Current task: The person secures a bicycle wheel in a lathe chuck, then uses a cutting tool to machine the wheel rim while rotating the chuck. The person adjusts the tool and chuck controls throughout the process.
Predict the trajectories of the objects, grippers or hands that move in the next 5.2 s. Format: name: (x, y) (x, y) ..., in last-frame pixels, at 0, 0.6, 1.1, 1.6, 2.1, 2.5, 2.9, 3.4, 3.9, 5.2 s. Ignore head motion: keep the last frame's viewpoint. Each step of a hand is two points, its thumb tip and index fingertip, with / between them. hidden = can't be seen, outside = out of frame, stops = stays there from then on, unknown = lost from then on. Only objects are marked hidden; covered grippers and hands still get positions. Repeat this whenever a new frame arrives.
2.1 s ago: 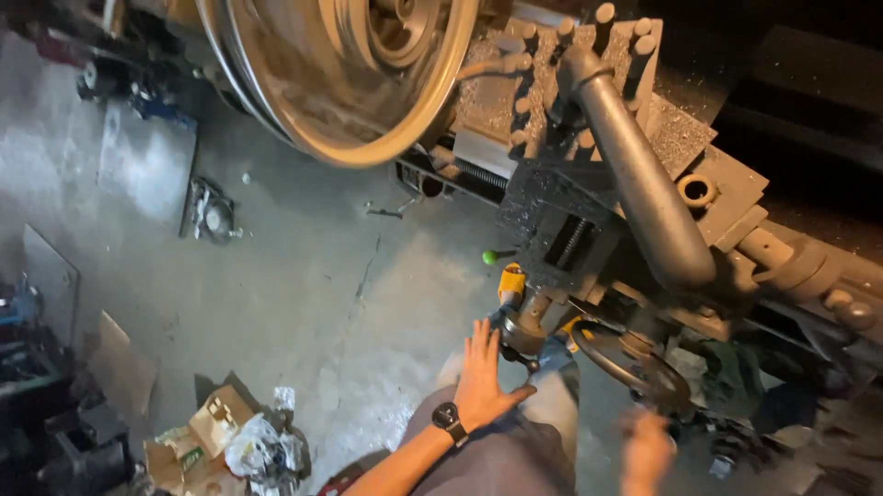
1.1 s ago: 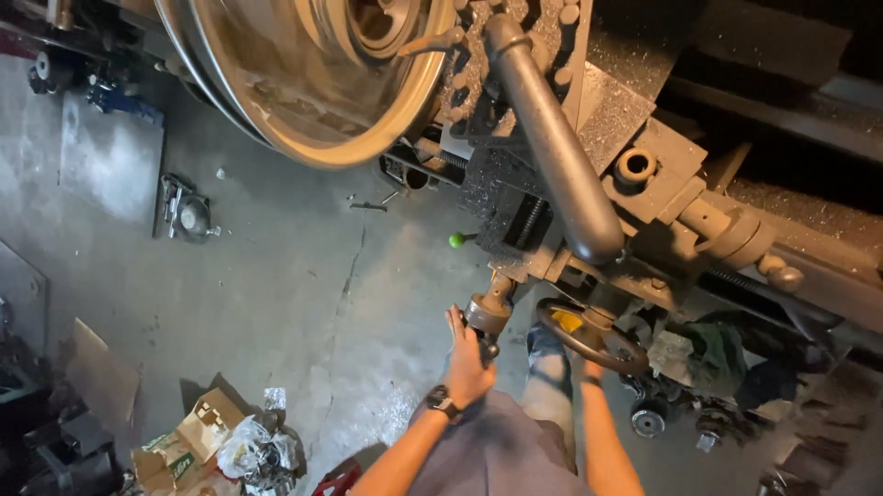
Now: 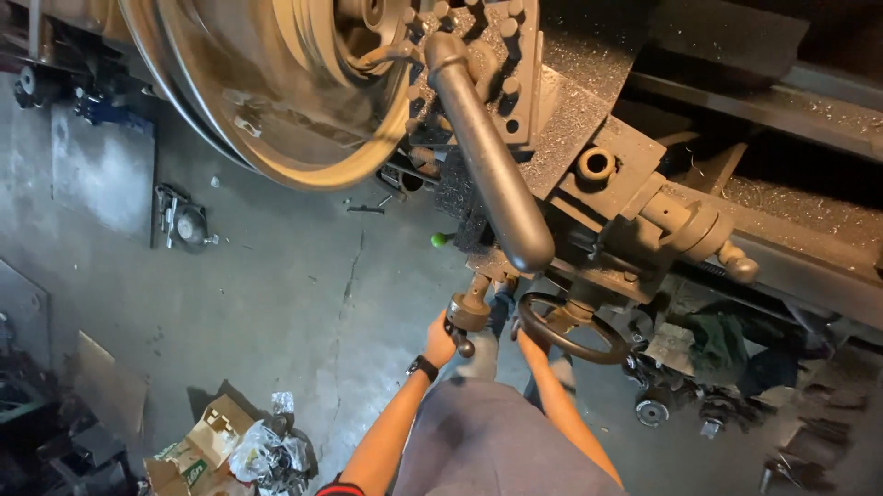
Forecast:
large spoked metal handwheel: (571, 328) (572, 327) (573, 330) (566, 334) (573, 331) (575, 326) (575, 329) (570, 330) (570, 326) (570, 349)
left hand: (464, 328)/(462, 312) (472, 344)/(466, 335) (454, 351)/(472, 323) (487, 359)/(483, 353) (466, 338)/(456, 327) (472, 336)/(453, 334) (480, 337)/(479, 334) (477, 331)/(477, 322) (480, 330)/(478, 322) (577, 340)/(535, 336)
right hand: (508, 315)/(518, 332) (528, 312)/(540, 321) (572, 320)/(584, 324) (607, 343)/(610, 343) (636, 351)/(632, 350) (609, 334)/(627, 344) (608, 336)/(631, 347) (607, 349)/(624, 349) (608, 346)/(623, 346) (579, 368)/(593, 369)

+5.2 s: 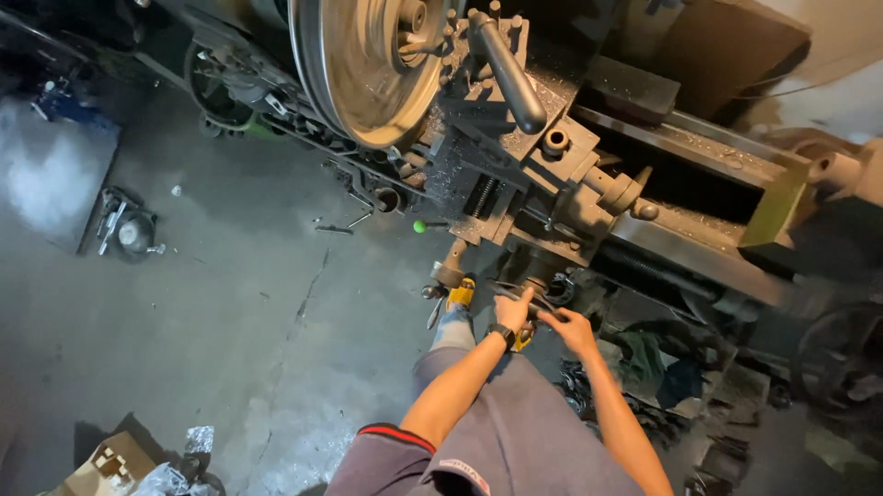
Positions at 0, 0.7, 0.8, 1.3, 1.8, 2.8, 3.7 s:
left hand: (534, 289)/(499, 298) (516, 287)/(503, 291) (514, 286)/(501, 289) (510, 280)/(498, 292) (537, 294)/(518, 302) (522, 295)/(512, 301) (518, 289)/(505, 293)
right hand: (536, 314)/(546, 321) (539, 314)/(550, 312) (537, 312)/(549, 313) (533, 310)/(551, 314) (529, 307)/(545, 314) (517, 304)/(542, 313) (536, 314)/(549, 312)

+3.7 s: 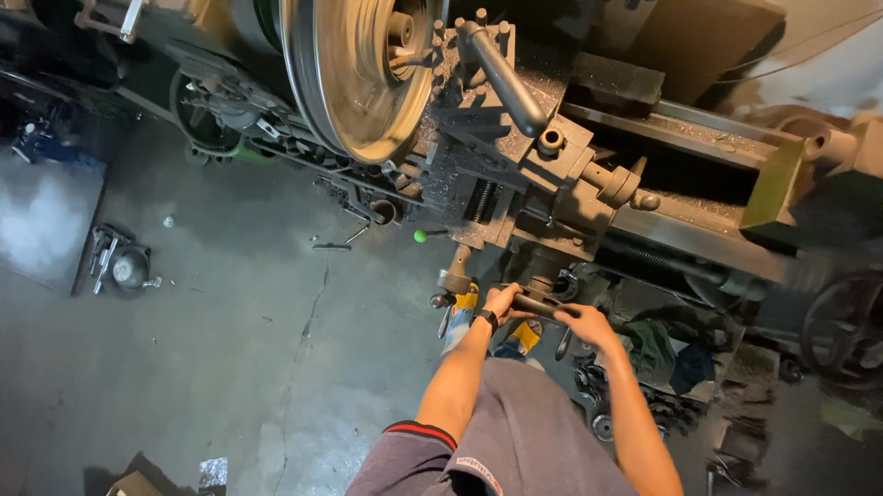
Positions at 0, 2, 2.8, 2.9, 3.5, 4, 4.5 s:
small metal ball crank with dial: (450, 291) (450, 291) (452, 290) (451, 291) (451, 291) (443, 308) (443, 302)
left hand: (526, 289)/(512, 293) (539, 313)/(525, 297) (453, 293)/(442, 275) (445, 299)/(445, 281) (431, 310)/(446, 305) (435, 307)/(435, 276) (432, 310)/(435, 278)
right hand: (547, 311)/(559, 308) (541, 293)/(545, 302) (568, 306)/(575, 309) (568, 304)/(579, 310) (559, 311)/(575, 309) (468, 302)/(460, 307) (476, 301)/(468, 302)

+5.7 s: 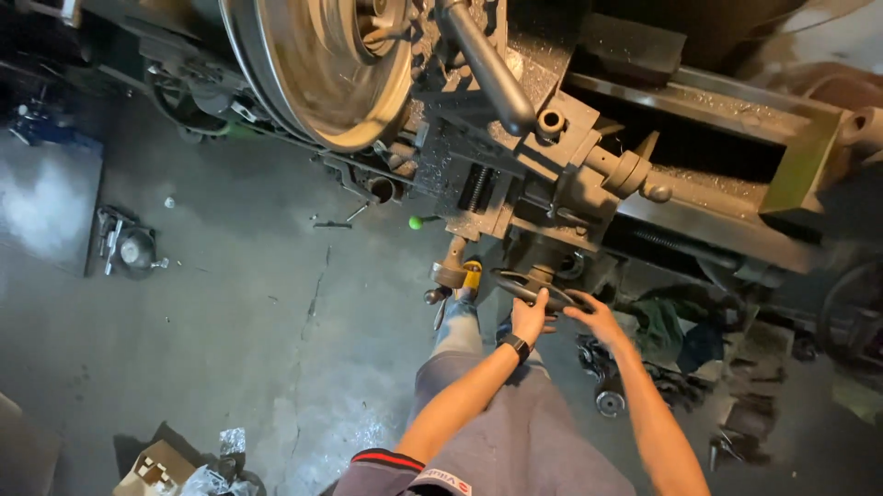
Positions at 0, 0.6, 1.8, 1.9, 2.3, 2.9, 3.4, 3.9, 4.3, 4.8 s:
left hand: (550, 286)/(521, 297) (537, 286)/(522, 293) (532, 281)/(511, 292) (543, 286)/(511, 293) (538, 285)/(518, 291) (533, 287)/(525, 293) (531, 280)/(519, 285) (521, 273)/(508, 278) (540, 281)/(519, 290) (539, 288)/(530, 296)
right hand: (559, 309)/(566, 291) (548, 303)/(565, 292) (547, 301)/(565, 303) (546, 300)/(564, 303) (539, 301)/(559, 308) (529, 299)/(560, 303) (555, 307)/(565, 300) (550, 302)/(562, 304) (545, 301)/(560, 306) (536, 298)/(557, 304)

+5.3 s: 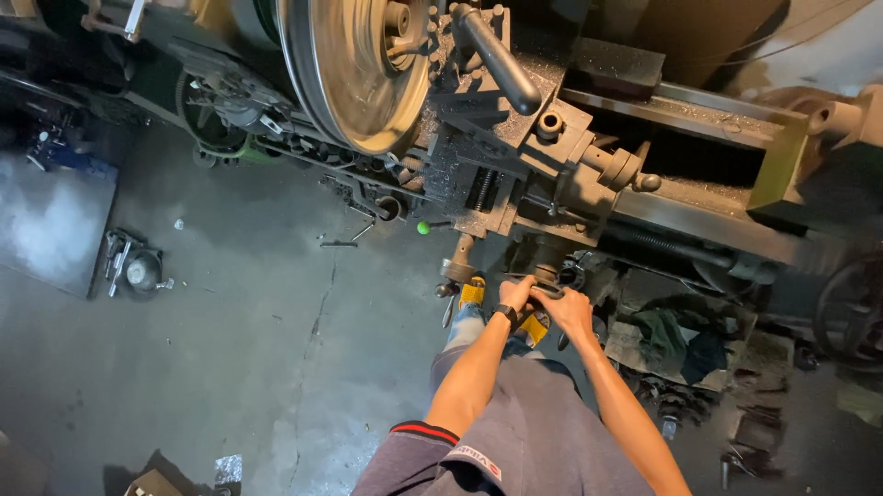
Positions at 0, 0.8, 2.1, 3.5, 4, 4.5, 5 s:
left hand: (537, 283)/(526, 292) (530, 274)/(516, 281) (547, 282)/(523, 292) (526, 277)/(512, 283) (521, 271)/(506, 280) (529, 278)/(503, 287) (526, 279)/(498, 284)
right hand: (532, 291)/(558, 296) (557, 301)/(569, 298) (542, 294)/(565, 299) (556, 301)/(566, 301) (549, 299)/(562, 305) (547, 295)/(563, 305) (540, 293)/(559, 310)

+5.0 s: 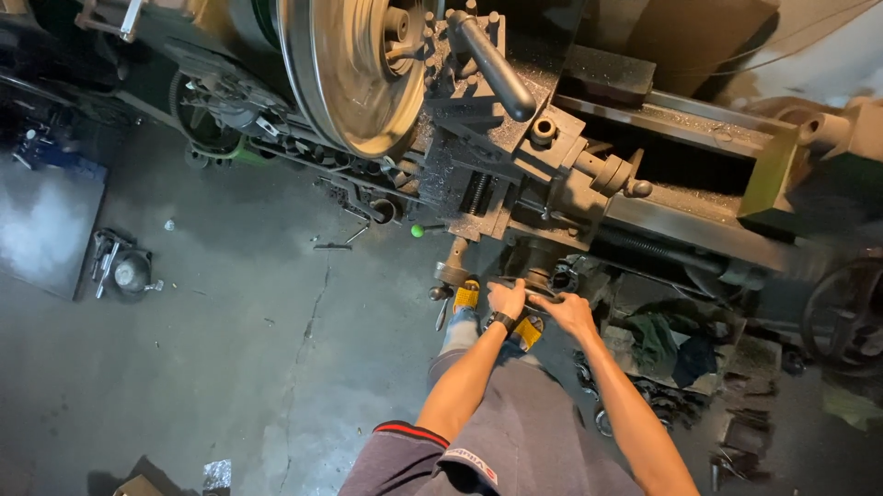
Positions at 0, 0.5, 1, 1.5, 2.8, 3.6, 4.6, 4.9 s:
left hand: (520, 281)/(492, 286) (512, 279)/(498, 288) (505, 278)/(499, 289) (508, 273)/(491, 283) (525, 284)/(520, 293) (524, 280)/(508, 283) (540, 282)/(518, 294) (532, 287)/(522, 293)
right hand: (534, 295)/(553, 311) (516, 293)/(549, 299) (544, 301)/(562, 289) (547, 303)/(558, 304) (527, 293)/(550, 310) (550, 305)/(559, 302) (539, 298)/(553, 306) (533, 297)/(550, 308)

